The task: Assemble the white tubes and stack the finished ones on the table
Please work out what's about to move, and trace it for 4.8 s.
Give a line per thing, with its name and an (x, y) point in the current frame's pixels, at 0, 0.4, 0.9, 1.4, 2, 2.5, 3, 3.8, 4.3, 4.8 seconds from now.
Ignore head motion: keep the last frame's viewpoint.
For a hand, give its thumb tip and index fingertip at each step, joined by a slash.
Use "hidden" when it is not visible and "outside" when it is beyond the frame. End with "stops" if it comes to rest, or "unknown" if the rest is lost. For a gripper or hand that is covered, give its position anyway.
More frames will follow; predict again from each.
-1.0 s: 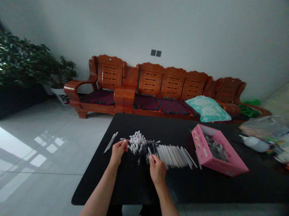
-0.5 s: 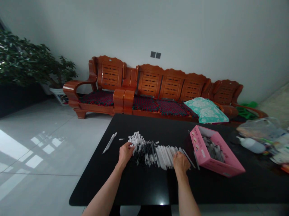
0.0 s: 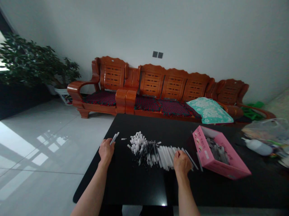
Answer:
white pen tube: (112, 142) (116, 142) (130, 141) (133, 145) (134, 145) (133, 144) (125, 141) (124, 140) (131, 141) (141, 155)
left hand: (114, 142)/(112, 140) (117, 145)/(115, 144) (134, 142)/(134, 141) (136, 144)/(136, 144) (136, 143)/(136, 143) (135, 143)/(135, 143) (128, 141)/(127, 141) (126, 139)/(125, 138) (134, 144)/(134, 142) (136, 142)/(139, 142)
right hand: (178, 152)/(177, 152) (172, 149)/(170, 149) (141, 152)/(136, 159) (137, 156)/(137, 161) (139, 154)/(137, 160) (138, 157)/(139, 160) (151, 156)/(150, 158) (144, 158)/(143, 163) (155, 154)/(153, 155) (144, 154)/(138, 160)

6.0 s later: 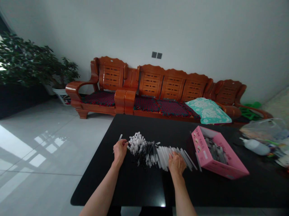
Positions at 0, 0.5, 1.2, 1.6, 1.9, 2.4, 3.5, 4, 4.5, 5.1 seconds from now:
white pen tube: (119, 139) (115, 140) (123, 146) (127, 144) (129, 144) (130, 145) (123, 141) (130, 141) (143, 151) (141, 156)
left hand: (128, 142)/(127, 141) (121, 140)/(120, 142) (134, 147)/(134, 145) (135, 146)/(134, 145) (135, 146)/(135, 145) (135, 146)/(134, 144) (127, 142)/(126, 140) (132, 143)/(131, 141) (135, 140)/(138, 139) (136, 142)/(139, 141)
right hand: (172, 154)/(172, 154) (155, 153)/(154, 155) (135, 156)/(135, 161) (137, 155)/(137, 160) (137, 155)/(136, 160) (137, 155)/(136, 160) (141, 158)/(141, 164) (156, 154)/(155, 158) (145, 155)/(141, 163) (143, 156)/(137, 160)

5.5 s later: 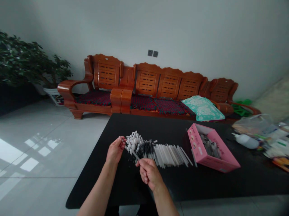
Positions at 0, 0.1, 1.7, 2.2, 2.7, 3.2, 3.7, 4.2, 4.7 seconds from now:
bunch of white tubes: hidden hidden hidden (211, 147) (221, 139) (166, 137) (145, 142) (139, 150) (109, 160)
thin dark pen refill: hidden hidden hidden (141, 133) (140, 133) (147, 136) (119, 145) (123, 143) (121, 139)
right hand: (139, 160)/(137, 165) (141, 160)/(138, 165) (213, 147)/(215, 147) (213, 149)/(214, 149) (219, 139)/(218, 141) (166, 133)/(164, 134) (142, 138)/(142, 140) (135, 147)/(136, 150) (109, 160)/(108, 159)

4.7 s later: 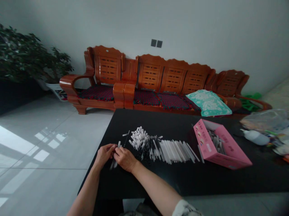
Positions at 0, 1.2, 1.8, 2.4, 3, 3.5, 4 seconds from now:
bunch of white tubes: (116, 156) (122, 151) (122, 151) hidden hidden hidden hidden
white pen tube: hidden (120, 152) (118, 151) (131, 143) (136, 143) stops
left hand: (116, 146)/(117, 146) (121, 148)/(120, 144) (117, 149)/(117, 145) (131, 140)/(133, 137) (137, 142)/(139, 143) stops
right hand: (116, 156)/(115, 154) (164, 143)/(164, 145) (162, 142)/(159, 142) (136, 153)/(131, 161) (141, 152)/(139, 158) (141, 151)/(139, 157) (140, 151)/(140, 155)

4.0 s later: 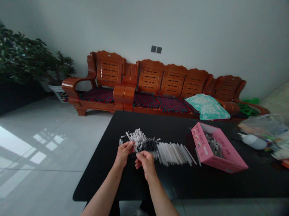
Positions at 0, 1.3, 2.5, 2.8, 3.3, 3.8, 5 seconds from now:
white pen tube: (132, 143) (129, 142) (138, 155) (138, 152) (160, 151) (165, 149) hidden
left hand: (134, 142)/(135, 143) (131, 142)/(132, 143) (133, 141)/(136, 141) (130, 139)/(131, 139) (131, 142)/(132, 142) (126, 142)/(126, 139) (128, 142)/(129, 138)
right hand: (137, 152)/(137, 156) (137, 153)/(135, 156) (141, 154)/(133, 161) (139, 156)/(137, 163) (159, 151)/(159, 152) (163, 150)/(164, 152) (136, 152)/(130, 160)

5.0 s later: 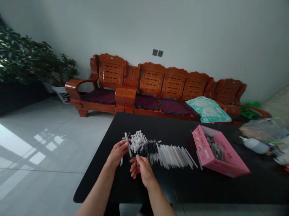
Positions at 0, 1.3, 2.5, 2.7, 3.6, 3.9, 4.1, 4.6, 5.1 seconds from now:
white pen tube: (128, 145) (132, 144) (128, 144) (125, 142) (115, 139) (126, 142) (136, 147) (139, 153) (138, 156)
left hand: (129, 143)/(131, 140) (133, 142)/(133, 140) (128, 141)/(128, 139) (124, 141)/(125, 138) (116, 140)/(116, 137) (126, 141)/(126, 138) (136, 145)/(137, 142) (135, 142)/(138, 141) (127, 138)/(128, 140)
right hand: (137, 154)/(130, 161) (137, 153)/(134, 159) (138, 159)/(138, 164) (145, 158)/(143, 162) (150, 155)/(148, 158) (171, 158)/(170, 158) (162, 153)/(159, 156) (144, 155)/(137, 161) (139, 158)/(137, 164)

